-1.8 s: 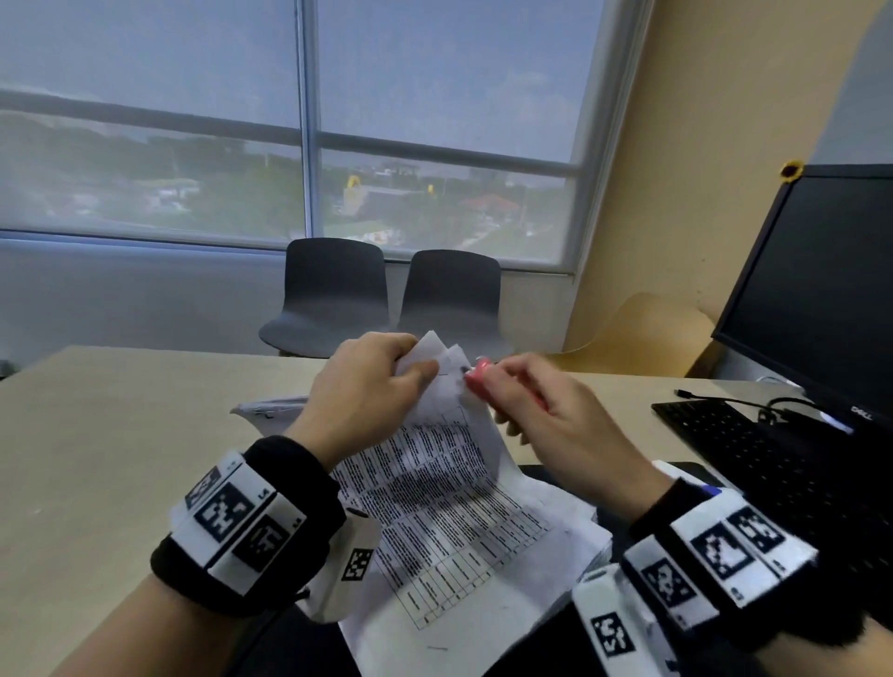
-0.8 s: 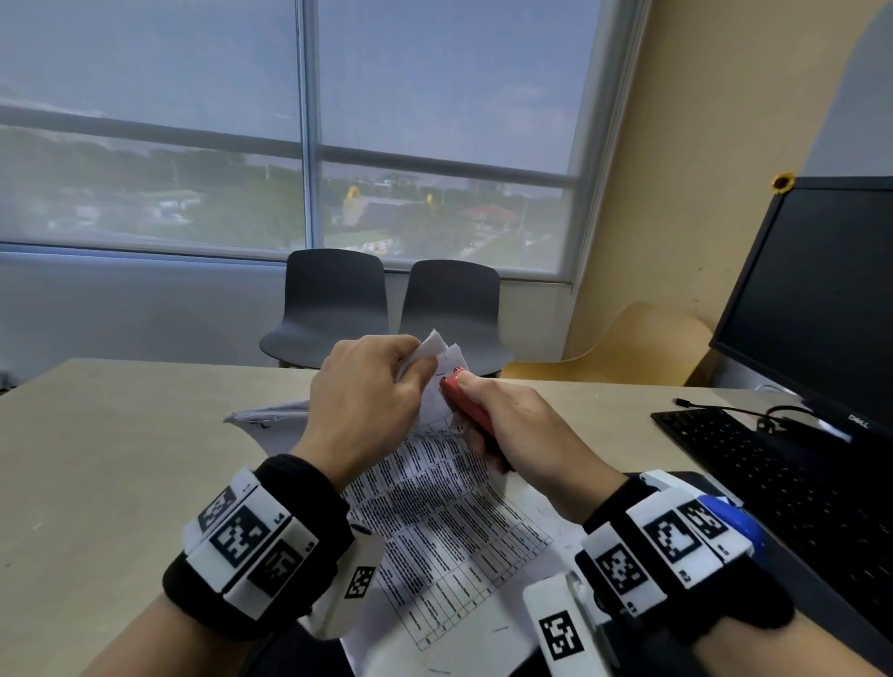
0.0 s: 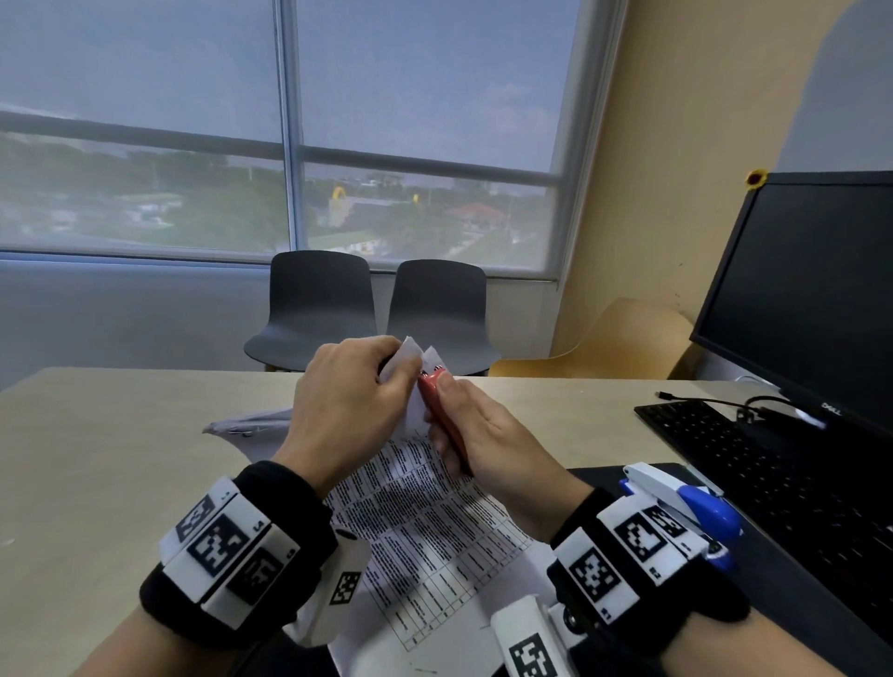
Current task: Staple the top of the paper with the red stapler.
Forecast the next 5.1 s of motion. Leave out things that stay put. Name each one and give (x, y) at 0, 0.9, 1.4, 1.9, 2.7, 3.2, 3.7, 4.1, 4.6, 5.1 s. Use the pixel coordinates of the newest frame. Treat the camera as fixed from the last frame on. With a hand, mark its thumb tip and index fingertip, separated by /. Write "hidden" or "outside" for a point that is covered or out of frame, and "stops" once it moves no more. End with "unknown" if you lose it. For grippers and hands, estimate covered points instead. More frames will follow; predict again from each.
left hand: (419, 345)/(408, 384) (412, 341)/(397, 376) (426, 354)/(407, 385) (411, 338)/(403, 369) (406, 346)/(400, 387) (412, 346)/(406, 382) (415, 353)/(396, 389) (408, 358)/(393, 398) (405, 358)/(404, 391) (403, 360)/(406, 393)
right hand: (444, 371)/(423, 417) (448, 372)/(423, 423) (450, 374)/(431, 425) (447, 379)/(416, 414) (447, 370)/(428, 422) (449, 366)/(434, 429) (458, 377)/(427, 420) (450, 377)/(415, 412) (445, 375)/(422, 427) (441, 374)/(431, 436)

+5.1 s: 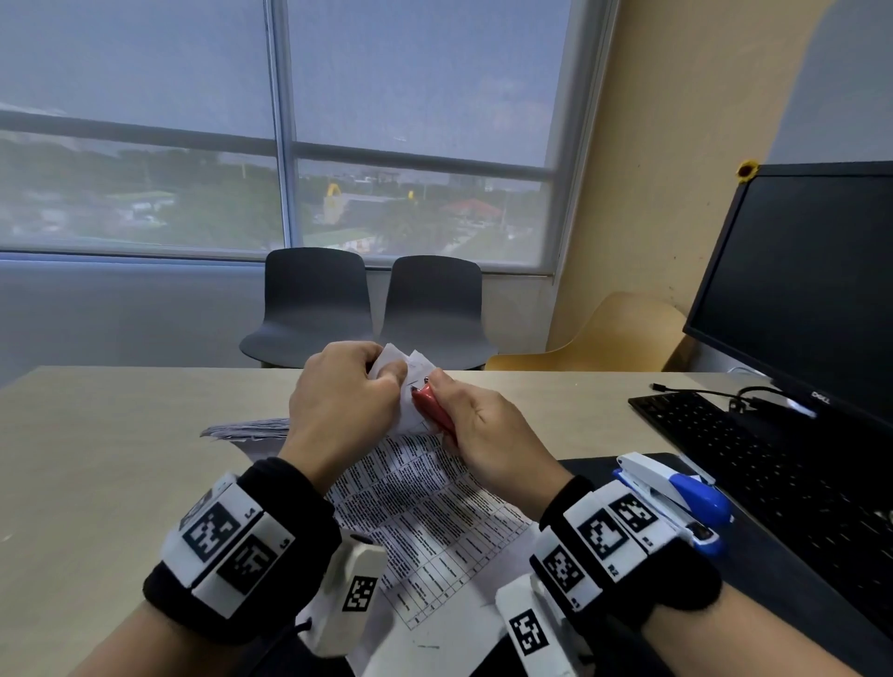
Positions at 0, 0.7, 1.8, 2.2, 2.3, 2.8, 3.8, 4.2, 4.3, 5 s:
red stapler: (433, 409) (448, 403) (430, 412) (443, 402) (441, 410) (429, 430) (440, 413) (451, 419) (439, 399) (470, 411)
left hand: (397, 354)/(401, 386) (423, 352)/(404, 382) (404, 347)/(398, 380) (426, 356)/(409, 387) (428, 356)/(409, 389) (403, 349)/(389, 381) (413, 347)/(404, 380) (420, 351)/(402, 384) (418, 352)/(403, 384) (423, 386)/(401, 411)
right hand: (434, 366)/(425, 428) (452, 352)/(463, 426) (447, 369)/(411, 422) (454, 355)/(460, 434) (453, 365)/(440, 442) (451, 378)/(405, 429) (457, 363)/(431, 435) (474, 344)/(426, 433) (455, 345)/(429, 429) (472, 315)/(450, 377)

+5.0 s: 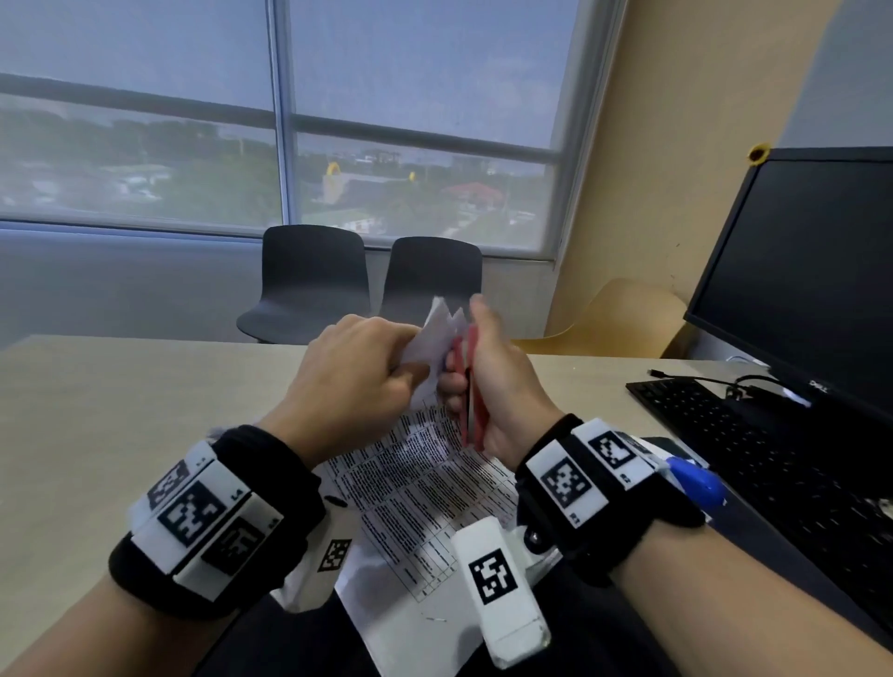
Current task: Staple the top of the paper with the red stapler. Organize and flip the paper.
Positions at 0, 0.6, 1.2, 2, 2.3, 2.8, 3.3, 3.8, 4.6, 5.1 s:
stack of printed papers: (407, 472) (414, 476) (417, 490) (419, 484) (413, 482) (409, 471) (405, 470) (399, 473) (364, 447) (371, 345)
red stapler: (470, 388) (474, 336) (521, 386) (567, 434) (577, 440) (481, 341) (446, 352) (477, 407) (565, 556) (572, 603)
left hand: (424, 361)/(401, 386) (422, 367)/(401, 391) (439, 380)/(420, 396) (454, 346)/(433, 368) (438, 343)/(414, 373) (419, 328)/(407, 367) (405, 325)/(387, 364) (432, 367)/(404, 378) (317, 261)/(297, 276) (273, 138)/(251, 163)
right hand: (475, 291)/(451, 353) (454, 307)/(482, 351) (540, 384)/(581, 440) (574, 457)/(562, 426) (587, 459)/(566, 440) (439, 357)/(454, 348) (421, 360)/(439, 361) (457, 436)/(460, 419) (578, 576)/(497, 503) (587, 641)/(519, 548)

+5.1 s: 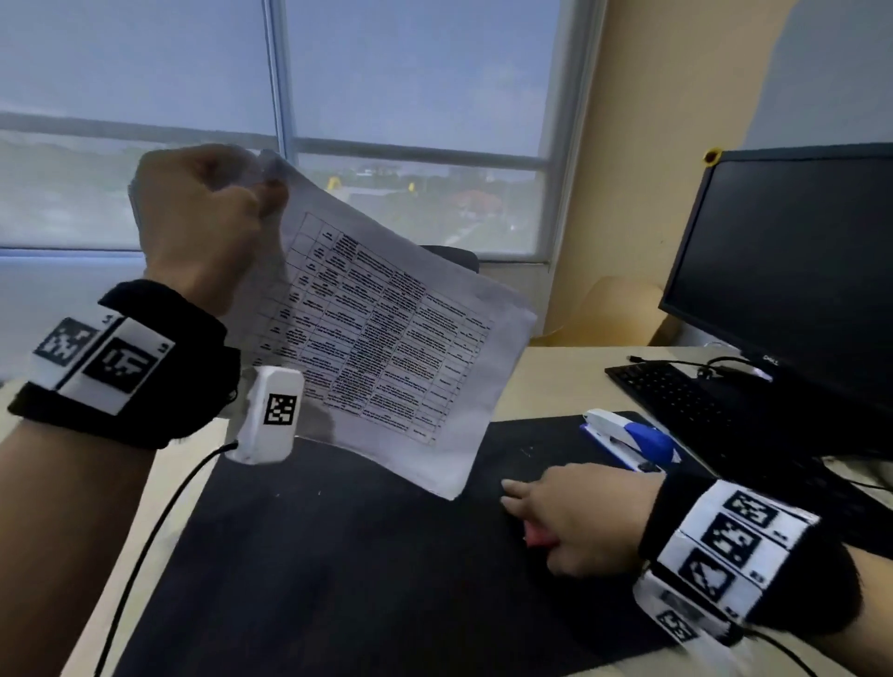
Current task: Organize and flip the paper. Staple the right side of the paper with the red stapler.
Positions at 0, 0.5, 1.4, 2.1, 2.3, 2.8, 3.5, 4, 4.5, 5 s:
stack of printed papers: (366, 328) (386, 292) (394, 342) (362, 390) (370, 422) (370, 418) (362, 418) (367, 421) (364, 413) (370, 420)
red stapler: (539, 533) (561, 371) (566, 326) (571, 338) (523, 332) (436, 329) (405, 338) (406, 339) (412, 334) (408, 317)
left hand: (286, 174)/(270, 193) (253, 143)/(233, 172) (241, 265)/(195, 260) (410, 247)/(403, 266) (409, 304)/(423, 305) (412, 294)/(402, 319) (400, 299)/(402, 312) (402, 294)/(398, 317) (404, 286)/(401, 309) (404, 292)/(401, 317)
right hand: (549, 558)/(497, 496) (513, 348)/(524, 346) (525, 289)/(530, 293) (521, 318)/(532, 292) (492, 326)/(505, 304) (431, 320)/(425, 342) (408, 325)/(403, 358) (415, 313)/(404, 352) (428, 304)/(407, 350) (419, 291)/(402, 331)

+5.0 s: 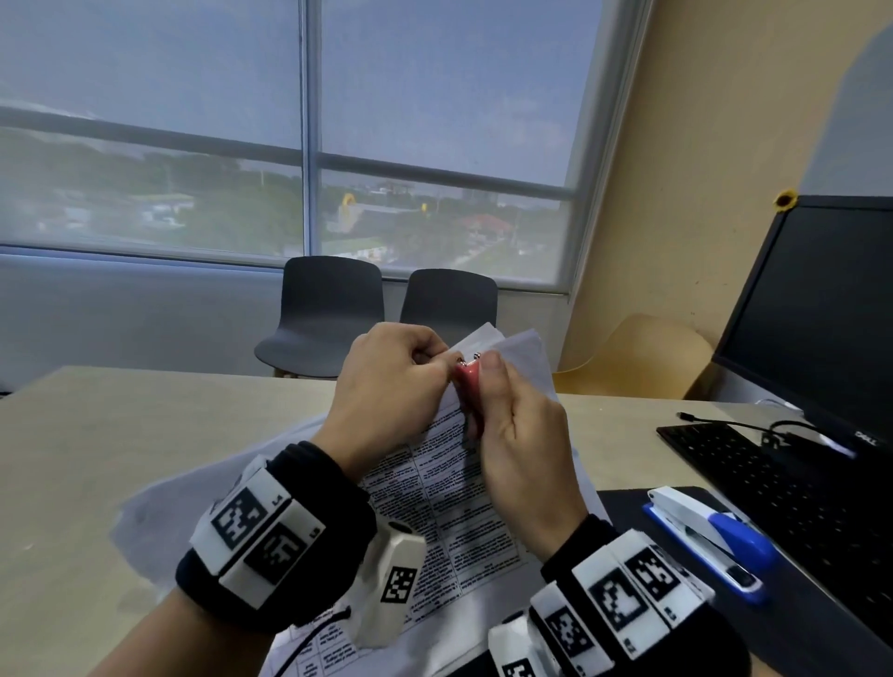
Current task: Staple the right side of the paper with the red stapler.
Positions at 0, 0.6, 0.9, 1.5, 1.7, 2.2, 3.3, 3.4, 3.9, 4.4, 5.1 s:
stack of printed papers: (407, 514) (405, 512) (405, 514) (401, 515) (409, 517) (406, 516) (404, 520) (404, 524) (409, 524) (408, 527) (405, 535)
red stapler: (470, 388) (468, 413) (476, 418) (475, 404) (474, 407) (477, 401) (498, 433) (502, 447) (526, 373) (511, 328) (471, 336)
left hand: (457, 348)/(452, 379) (448, 339)/(439, 381) (466, 356)/(461, 383) (459, 355)/(453, 389) (457, 346)/(454, 380) (459, 341)/(459, 375) (462, 372)/(459, 391) (455, 381)/(457, 394) (456, 375)/(450, 398) (454, 374)/(454, 404) (453, 370)/(436, 411)
right hand: (491, 358)/(458, 403) (491, 373)/(463, 434) (498, 376)/(468, 438) (493, 356)/(477, 428) (493, 363)/(473, 430) (496, 365)/(468, 409) (495, 405)/(487, 404) (491, 425)/(478, 411) (513, 385)/(542, 344) (508, 304)/(505, 301) (493, 262)/(471, 295)

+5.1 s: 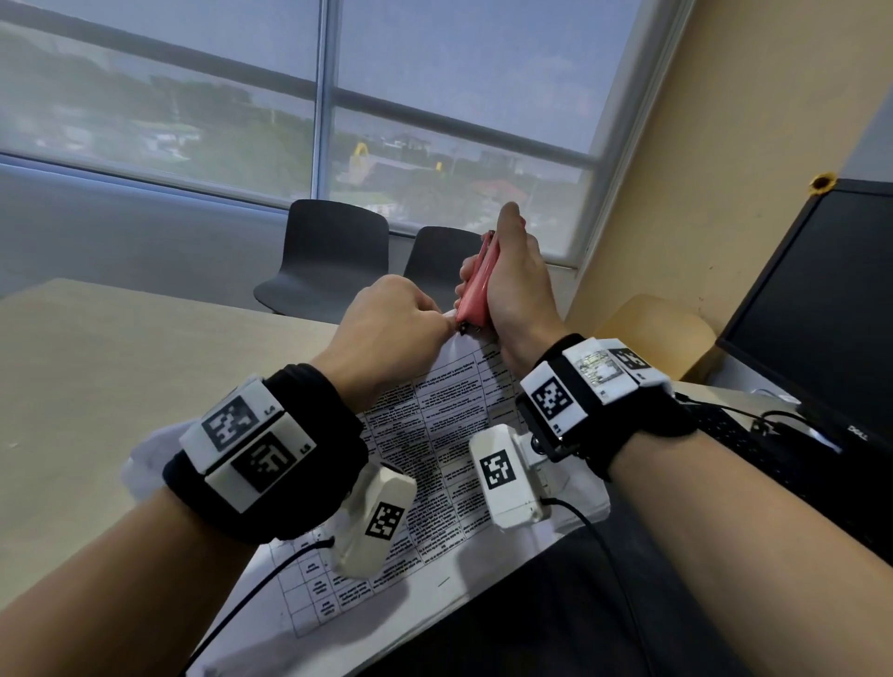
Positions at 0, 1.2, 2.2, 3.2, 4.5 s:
red stapler: (479, 282) (490, 272) (473, 288) (495, 373) (508, 370)
left hand: (455, 315)/(434, 355) (474, 301)/(448, 349) (473, 309)/(447, 352) (458, 317)/(460, 349) (478, 300)/(476, 326)
right hand: (511, 204)/(483, 239) (504, 213)/(486, 228) (477, 221)/(464, 243) (497, 382)/(483, 371) (518, 341)/(489, 385)

